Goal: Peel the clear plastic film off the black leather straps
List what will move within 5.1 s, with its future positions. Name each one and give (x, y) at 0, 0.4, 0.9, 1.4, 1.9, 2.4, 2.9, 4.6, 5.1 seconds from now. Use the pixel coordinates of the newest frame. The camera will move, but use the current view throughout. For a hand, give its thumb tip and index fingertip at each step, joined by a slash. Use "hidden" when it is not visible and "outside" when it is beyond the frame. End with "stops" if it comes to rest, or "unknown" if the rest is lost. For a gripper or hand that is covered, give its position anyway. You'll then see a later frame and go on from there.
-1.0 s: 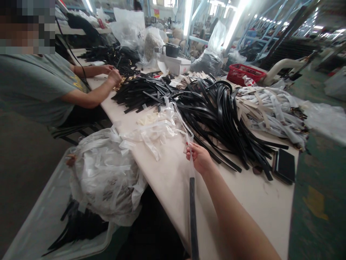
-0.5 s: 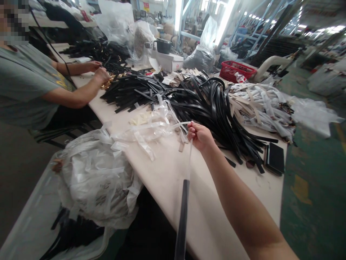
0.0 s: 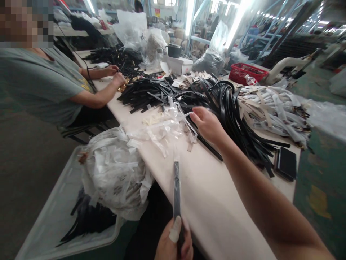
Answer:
black leather strap: (177, 213) (211, 227) (211, 243) (208, 239) (206, 232) (210, 231) (204, 229) (212, 203) (223, 194)
clear plastic film sleeve: (177, 184) (191, 174) (197, 186) (193, 182) (196, 178) (200, 184) (200, 194) (230, 192) (233, 200)
left hand: (178, 216)/(188, 231) (197, 172)/(199, 169) (189, 164)/(196, 166) (187, 164)/(191, 165) (191, 164)/(193, 164) (195, 166)/(198, 169) (197, 164)/(199, 166) (212, 206)/(214, 220) (207, 196)/(210, 193)
right hand: (192, 116)/(192, 114) (206, 205)/(200, 203) (196, 192)/(191, 197) (193, 188)/(189, 197) (196, 183)/(191, 191) (198, 180)/(193, 187) (190, 142)/(190, 146) outside (236, 231)/(227, 217)

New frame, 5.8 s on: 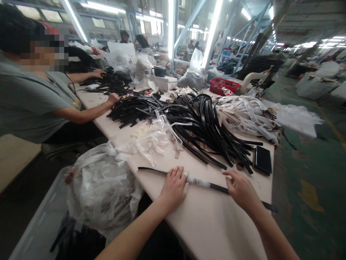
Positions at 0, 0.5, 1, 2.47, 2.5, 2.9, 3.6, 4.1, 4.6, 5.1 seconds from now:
black leather strap: hidden hidden (229, 234) (217, 235) (216, 234) (210, 237) (214, 251) (211, 253) (220, 230) (211, 236)
clear plastic film sleeve: hidden hidden (162, 162) (170, 169) (170, 169) (171, 173) (168, 177) (170, 191) (167, 189) (178, 170)
left hand: (184, 185)/(188, 176) (150, 165)/(149, 163) (175, 177)/(174, 178) (183, 189)/(181, 199) (182, 189)/(180, 199) (183, 194)/(185, 203) (190, 211)/(190, 225) (197, 224)/(195, 239) (197, 204)/(198, 202) (199, 198)/(201, 205)
right hand: (227, 179)/(223, 175) (223, 167)/(219, 164) (221, 198)/(213, 200) (179, 198)/(176, 206) (178, 200)/(176, 207) (187, 217)/(184, 227) (200, 235)/(199, 251) (201, 242)/(198, 257) (215, 232)/(209, 222) (208, 228)/(202, 238)

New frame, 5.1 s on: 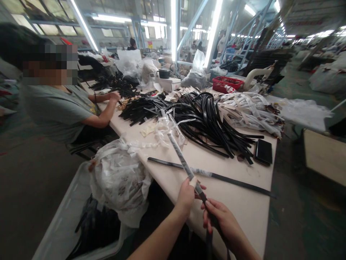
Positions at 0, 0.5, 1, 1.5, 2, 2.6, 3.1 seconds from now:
black leather strap: (208, 208) (205, 210) (213, 209) (209, 209) (199, 210) (196, 209) (185, 200)
clear plastic film sleeve: (181, 157) (179, 165) (186, 167) (185, 170) (182, 173) (182, 175) (175, 173)
left hand: (198, 179)/(201, 186) (197, 185)/(202, 194) (201, 184)/(210, 194) (205, 194)/(209, 197) (190, 186)/(193, 189) (190, 190)/(193, 192) (160, 156)/(166, 157)
right hand: (205, 201)/(201, 211) (201, 203)/(200, 216) (211, 212)/(208, 227) (208, 207)/(207, 221) (200, 209)/(198, 223) (203, 193)/(200, 203) (180, 195)/(179, 202)

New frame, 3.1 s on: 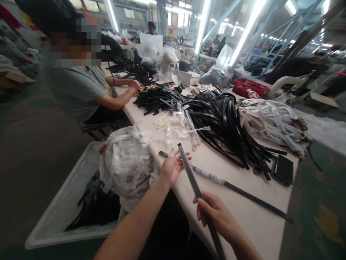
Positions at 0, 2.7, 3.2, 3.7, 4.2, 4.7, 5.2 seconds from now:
black leather strap: (202, 204) (212, 168) stops
black leather strap: hidden hidden hidden hidden (207, 204) (215, 220) (211, 228)
clear plastic film sleeve: (189, 172) (199, 163) stops
clear plastic film sleeve: hidden (173, 140) (178, 138) (185, 148) (184, 149) (186, 151) (186, 147)
left hand: (177, 151)/(183, 154) (172, 142)/(168, 141) (179, 149)/(180, 153) (188, 176)/(190, 177) (190, 166)/(189, 167) (194, 167)/(192, 172) (196, 161)/(195, 165)

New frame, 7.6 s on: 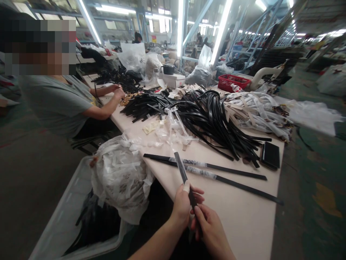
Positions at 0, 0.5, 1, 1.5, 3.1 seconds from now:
black leather strap: (197, 218) (199, 223) (199, 223) (202, 223) (207, 232)
clear plastic film sleeve: (179, 162) (177, 164) (177, 172) (182, 178) (181, 180)
left hand: (188, 179)/(195, 189) (190, 187)/(197, 196) (191, 199)/(201, 203) (193, 196)/(201, 205) (199, 208)/(209, 217)
right hand: (194, 206)/(191, 217) (197, 211)/(192, 221) (198, 215)/(195, 230) (200, 219)/(197, 234) unknown

